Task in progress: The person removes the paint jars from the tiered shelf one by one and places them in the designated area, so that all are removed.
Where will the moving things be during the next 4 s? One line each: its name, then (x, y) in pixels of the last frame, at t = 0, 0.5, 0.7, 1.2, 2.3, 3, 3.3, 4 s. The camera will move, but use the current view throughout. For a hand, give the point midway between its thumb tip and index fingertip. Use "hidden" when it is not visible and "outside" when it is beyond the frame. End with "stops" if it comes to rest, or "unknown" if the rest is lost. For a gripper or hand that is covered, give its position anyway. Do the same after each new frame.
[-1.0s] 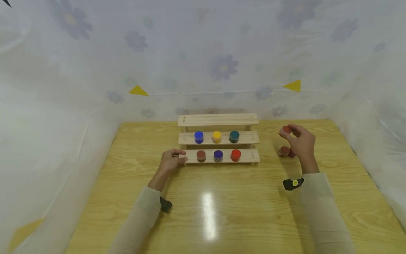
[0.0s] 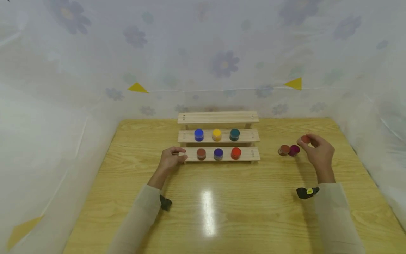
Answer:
reddish-brown paint jar: (305, 140) (308, 145) (308, 146) (306, 150) stops
right hand: (305, 137) (309, 141) (310, 144) (308, 147) (306, 148) (308, 145) (308, 142) (296, 134)

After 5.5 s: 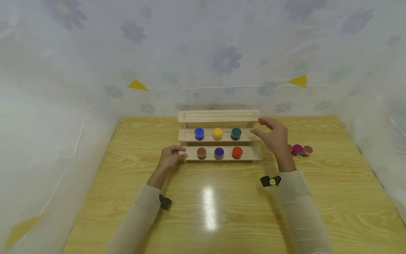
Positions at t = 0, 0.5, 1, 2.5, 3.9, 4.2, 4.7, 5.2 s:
teal paint jar: (236, 133) (236, 133) (236, 133) (238, 132) (264, 136) (269, 138) (275, 142) (279, 147)
right hand: (257, 125) (245, 126) (238, 130) (238, 131) (264, 134) (269, 136) (275, 140) (281, 145)

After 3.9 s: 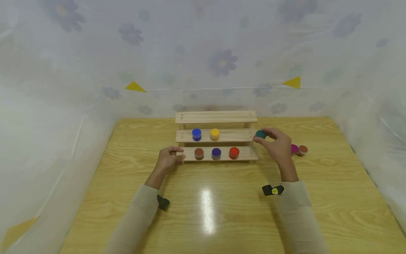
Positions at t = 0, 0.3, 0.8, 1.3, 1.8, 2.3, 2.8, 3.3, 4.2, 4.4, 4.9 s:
teal paint jar: (260, 136) (265, 138) (270, 142) (275, 147) (279, 151) (281, 155) (282, 158) stops
right hand: (260, 134) (265, 136) (271, 140) (276, 145) (280, 149) (283, 154) (285, 156) (287, 157) (289, 155) (289, 152) (281, 142)

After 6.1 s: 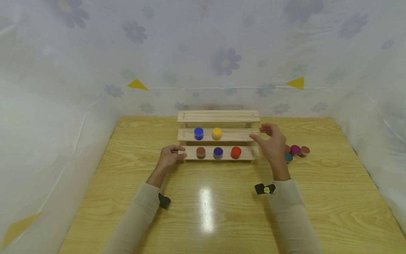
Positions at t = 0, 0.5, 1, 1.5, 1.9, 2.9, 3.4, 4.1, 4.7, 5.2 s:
yellow paint jar: (217, 133) (217, 133) (217, 133) (217, 133) (217, 133) (217, 133) (218, 132) (227, 130) (237, 132) (244, 134)
right hand: (258, 130) (245, 129) (235, 131) (225, 133) (219, 133) (218, 133) (218, 132) (228, 130) (239, 132) (245, 134)

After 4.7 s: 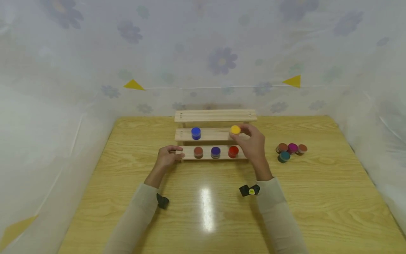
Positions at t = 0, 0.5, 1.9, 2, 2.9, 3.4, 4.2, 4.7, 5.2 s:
yellow paint jar: (235, 131) (241, 133) (268, 141) (269, 142) (284, 149) (291, 150) (298, 154) (297, 156) (296, 156)
right hand: (237, 131) (243, 133) (268, 140) (269, 141) (285, 148) (292, 148) (301, 152) stops

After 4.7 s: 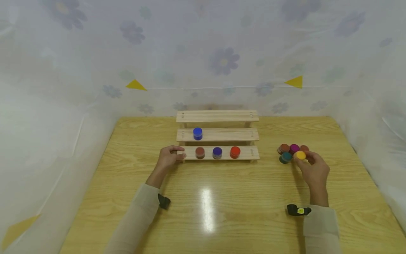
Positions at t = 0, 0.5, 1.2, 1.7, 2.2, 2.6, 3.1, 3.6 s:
right hand: (302, 154) (300, 155) (299, 157) (302, 153) (298, 148) (289, 142) (275, 135) (258, 130)

